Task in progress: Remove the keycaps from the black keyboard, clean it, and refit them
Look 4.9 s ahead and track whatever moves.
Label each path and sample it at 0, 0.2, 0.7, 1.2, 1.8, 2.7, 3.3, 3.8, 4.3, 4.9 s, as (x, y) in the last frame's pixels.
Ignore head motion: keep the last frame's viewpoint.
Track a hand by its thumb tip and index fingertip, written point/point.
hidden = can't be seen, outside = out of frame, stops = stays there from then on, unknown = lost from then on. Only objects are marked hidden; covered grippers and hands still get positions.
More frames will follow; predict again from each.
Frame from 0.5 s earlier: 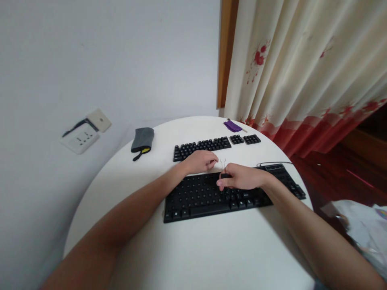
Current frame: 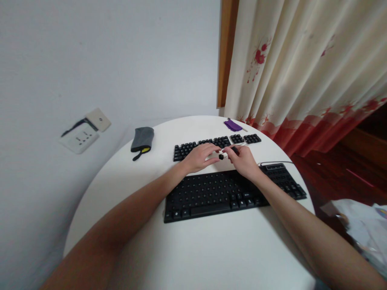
left hand: (220, 160)/(222, 151) (220, 163)/(222, 153) (219, 162)/(220, 158) (219, 161)/(222, 161) (220, 162)/(223, 162) (217, 156)/(217, 153) (216, 158)/(214, 159) stops

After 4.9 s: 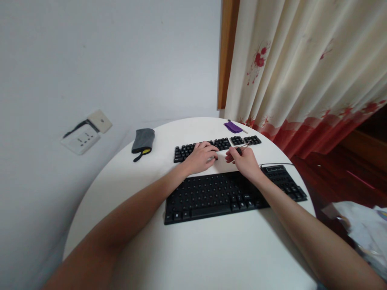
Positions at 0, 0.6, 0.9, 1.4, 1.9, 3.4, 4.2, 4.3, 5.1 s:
wire keycap puller with black handle: (239, 151) (239, 150) (239, 150) (240, 150) (240, 150) (262, 137) (227, 183) (225, 184) (220, 178)
left hand: (216, 159)/(217, 160) (214, 160)/(218, 159) (213, 159)/(215, 159) (211, 153)/(215, 155) (211, 158)/(218, 153) (223, 219)/(233, 175) (221, 207)/(219, 199) (221, 207)/(219, 196) (222, 206)/(220, 199)
right hand: (229, 147)/(227, 155) (229, 147)/(227, 155) (230, 147)/(227, 155) (230, 146)/(227, 155) (229, 147)/(227, 154) (253, 130)/(245, 137) (221, 192)/(222, 196) (220, 192)/(221, 197) (213, 183)/(220, 193)

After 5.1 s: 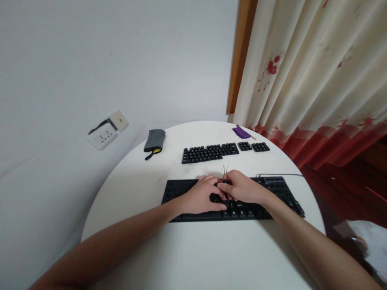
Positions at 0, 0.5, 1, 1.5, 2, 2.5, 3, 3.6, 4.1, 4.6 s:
wire keycap puller with black handle: (226, 182) (227, 168) (226, 170) (262, 146) (267, 144) (265, 146) (263, 146) (253, 150) (238, 184) (236, 192)
small black keycap: hidden (216, 182) (218, 167) (220, 153) (223, 159) (224, 158) (223, 156) (223, 157) hidden hidden
left hand: (226, 211)/(225, 203) (217, 186)/(222, 179) (217, 186)/(222, 182) (227, 156)/(229, 154) (227, 159)/(228, 160) (227, 160)/(229, 149) (226, 158)/(228, 147) (225, 158)/(228, 147) (228, 159)/(235, 155) (229, 160)/(234, 159)
right hand: (219, 186)/(226, 197) (220, 167)/(221, 177) (219, 170)/(222, 179) (253, 140)/(248, 150) (258, 137)/(253, 147) (256, 138)/(251, 148) (253, 140)/(249, 150) (244, 147)/(241, 155) (230, 192)/(230, 197) (230, 202)/(231, 205)

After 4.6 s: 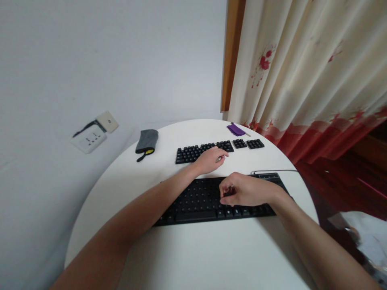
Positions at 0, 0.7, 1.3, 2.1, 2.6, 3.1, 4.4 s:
wire keycap puller with black handle: (230, 191) (226, 171) (241, 151) (248, 147) stops
small black keycap: (225, 197) (225, 193) (228, 157) (225, 156) (224, 157) (223, 155) hidden
left hand: (223, 158)/(229, 158) (225, 159)/(228, 160) (230, 162)/(230, 155) (230, 159)/(228, 155) (225, 160)/(225, 149) (225, 158)/(225, 148) (221, 158)/(229, 155)
right hand: (224, 202)/(225, 205) (218, 173)/(224, 182) (233, 150)/(233, 156) (240, 144)/(238, 151) stops

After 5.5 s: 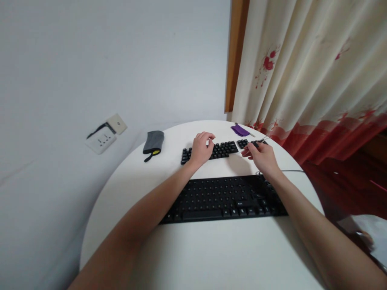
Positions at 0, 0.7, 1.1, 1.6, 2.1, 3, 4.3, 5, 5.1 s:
wire keycap puller with black handle: (255, 145) (257, 145) (254, 145) (252, 147) (251, 148) (247, 151) (274, 137) stops
long black Shift keycap: (243, 203) (243, 203) (243, 203) hidden hidden (257, 204) (240, 153) (234, 152) (234, 152)
left hand: (210, 140)/(216, 139) (256, 216)/(262, 210) (258, 218)/(258, 209) (258, 209)/(256, 208) (258, 210)/(255, 208) (257, 209)/(257, 205) (240, 155)/(239, 154) (237, 154)/(235, 153) (237, 153)/(235, 153)
right hand: (247, 143)/(245, 150) (249, 143)/(245, 149) (246, 144)/(244, 150) (244, 146)/(242, 152) (244, 147)/(241, 153) (240, 150)/(238, 157) (267, 133)/(261, 139) stops

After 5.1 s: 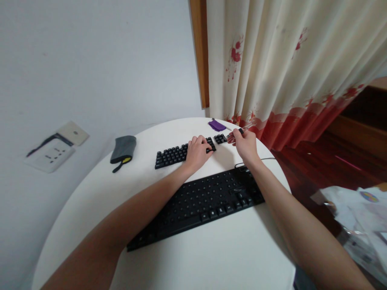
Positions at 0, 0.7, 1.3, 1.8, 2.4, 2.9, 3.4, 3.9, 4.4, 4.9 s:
wire keycap puller with black handle: (241, 132) (243, 131) (241, 132) (239, 135) (240, 133) (240, 133) (254, 126) (254, 180) (245, 180) (248, 164)
left hand: (212, 151)/(211, 151) (179, 122)/(181, 121) (148, 168)/(145, 164) (153, 168)/(150, 164) (142, 167)/(143, 163) (160, 174)/(164, 173) (174, 191)/(181, 188) (178, 190)/(184, 187) (177, 190)/(184, 187) (178, 188)/(184, 184)
right hand: (234, 128)/(230, 135) (236, 126)/(232, 134) (233, 129)/(230, 137) (231, 131)/(228, 139) (233, 131)/(230, 137) (233, 130)/(230, 137) (244, 122)/(240, 128) (246, 184)/(246, 187) (239, 184)/(243, 192) (242, 163)/(242, 174)

